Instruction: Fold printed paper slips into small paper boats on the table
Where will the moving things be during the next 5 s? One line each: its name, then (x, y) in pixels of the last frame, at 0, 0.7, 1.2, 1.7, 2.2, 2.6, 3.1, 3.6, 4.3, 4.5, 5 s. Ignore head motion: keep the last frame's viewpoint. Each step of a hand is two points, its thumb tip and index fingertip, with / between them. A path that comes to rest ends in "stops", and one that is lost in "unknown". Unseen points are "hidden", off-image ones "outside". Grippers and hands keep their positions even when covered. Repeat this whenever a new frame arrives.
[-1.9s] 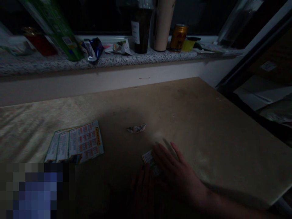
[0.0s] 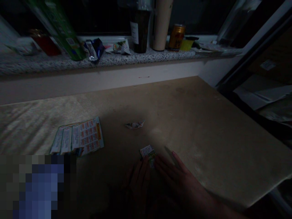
green and white printed paper slip: (149, 156) (147, 155) (149, 156) (149, 155) (145, 156) (149, 156) (149, 157) (148, 157) (152, 154) (150, 154) (150, 150)
left hand: (158, 194)/(153, 165) (155, 192)/(149, 164) (152, 190)/(148, 164) (150, 193)/(149, 168) (151, 194)/(150, 170) (155, 162)/(149, 157) (151, 163)/(147, 151) (147, 162)/(148, 154) (139, 158)/(147, 157) (136, 157)/(147, 151) (152, 173)/(149, 153)
right hand: (163, 196)/(152, 167) (149, 144)/(157, 159) (150, 157)/(159, 173) (148, 163)/(157, 178) (141, 145)/(151, 156) (151, 139)/(154, 141) (156, 154)/(149, 147) (157, 156)/(152, 151) (162, 153)/(154, 153) (161, 158)/(153, 156) (162, 155)/(157, 155)

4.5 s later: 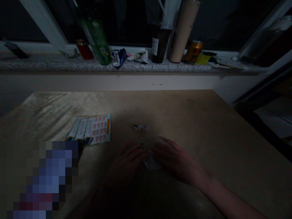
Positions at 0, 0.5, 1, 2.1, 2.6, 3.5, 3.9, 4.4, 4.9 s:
green and white printed paper slip: (150, 157) (150, 153) (152, 154) (149, 151) (148, 151) (149, 151) stops
left hand: (137, 157)/(148, 154) (149, 177)/(149, 156) (149, 177)/(153, 158) (155, 187)/(154, 158) (150, 190)/(153, 161) (154, 191)/(154, 161) (151, 195)/(153, 166) (152, 194)/(156, 164) (161, 189)/(158, 159)
right hand: (160, 164)/(153, 160) (162, 161)/(156, 159) (164, 167)/(158, 162) (153, 148)/(157, 148) (153, 148)/(156, 147) (161, 181)/(153, 160) (160, 181)/(152, 161) (164, 172)/(155, 157) (165, 167)/(154, 157)

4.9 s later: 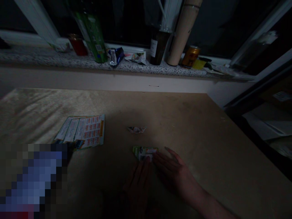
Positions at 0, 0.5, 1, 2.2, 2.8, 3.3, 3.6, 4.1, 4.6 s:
green and white printed paper slip: (146, 154) (147, 149) (154, 156) (158, 157) (152, 158) (148, 161) (144, 160) (144, 160) (142, 162)
left hand: (156, 195)/(154, 164) (156, 188)/(151, 160) (153, 183)/(154, 161) (149, 176)/(153, 158) (146, 169)/(150, 154) (139, 165)/(146, 153) (135, 164)/(146, 155) (134, 164)/(144, 161) (139, 161)/(143, 157)
right hand: (160, 172)/(150, 161) (162, 172)/(155, 156) (164, 190)/(155, 179) (163, 204)/(150, 182) (164, 173)/(154, 161) (160, 165)/(153, 155) (154, 167)/(146, 159) (153, 167)/(145, 156) (152, 169)/(144, 161)

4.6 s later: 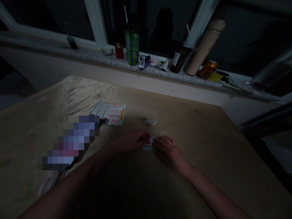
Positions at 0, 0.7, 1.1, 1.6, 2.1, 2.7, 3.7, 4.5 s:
green and white printed paper slip: (149, 145) (152, 147) (154, 147) (152, 145) (153, 143) (154, 144) (158, 142) (158, 142)
left hand: (148, 143)/(151, 141) (152, 151)/(151, 146) (152, 145)/(152, 145) (152, 143)/(153, 140) (154, 144)/(151, 147) (152, 144)/(148, 154) (151, 144)/(148, 150) (153, 144)/(149, 152)
right hand: (157, 153)/(151, 145) (157, 153)/(153, 145) (159, 145)/(161, 147) (154, 147)/(156, 145) (158, 144)/(158, 148) (157, 145)/(156, 150) (157, 145)/(155, 145) (156, 144)/(156, 146)

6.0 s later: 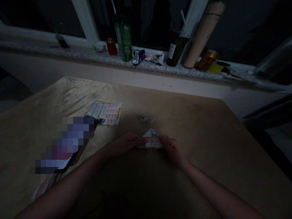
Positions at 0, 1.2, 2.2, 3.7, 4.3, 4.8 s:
green and white printed paper slip: (151, 140) (151, 140) (151, 139) (153, 131) (146, 137) (145, 137)
left hand: (146, 140)/(147, 150) (150, 142)/(147, 148) (147, 140)/(145, 145) (137, 126)/(139, 141) (150, 138)/(151, 142) (150, 144)/(146, 153)
right hand: (161, 137)/(156, 150) (156, 141)/(155, 145) (156, 141)/(157, 144) (165, 135)/(165, 140) (158, 148)/(154, 149) (157, 148)/(155, 145)

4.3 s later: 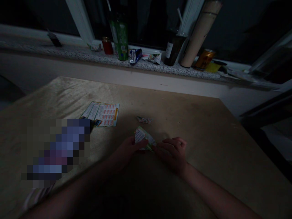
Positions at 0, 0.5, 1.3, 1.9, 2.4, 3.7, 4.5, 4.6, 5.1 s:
green and white printed paper slip: (144, 139) (143, 138) (143, 141) (143, 142) (143, 142) (152, 148) (158, 147) stops
left hand: (148, 139)/(150, 144) (149, 146)/(145, 154) (153, 150)/(150, 152) (152, 152)/(149, 149) (152, 151)/(149, 150) (145, 141)/(145, 150) (144, 145)/(144, 156) (144, 149)/(145, 159) (146, 155)/(148, 161)
right hand: (156, 149)/(152, 150) (155, 149)/(153, 146) (154, 144)/(154, 157) (152, 144)/(151, 161) (152, 145)/(151, 160) (159, 138)/(153, 149) (151, 148)/(150, 145) (151, 149)/(150, 146) (150, 150)/(150, 148)

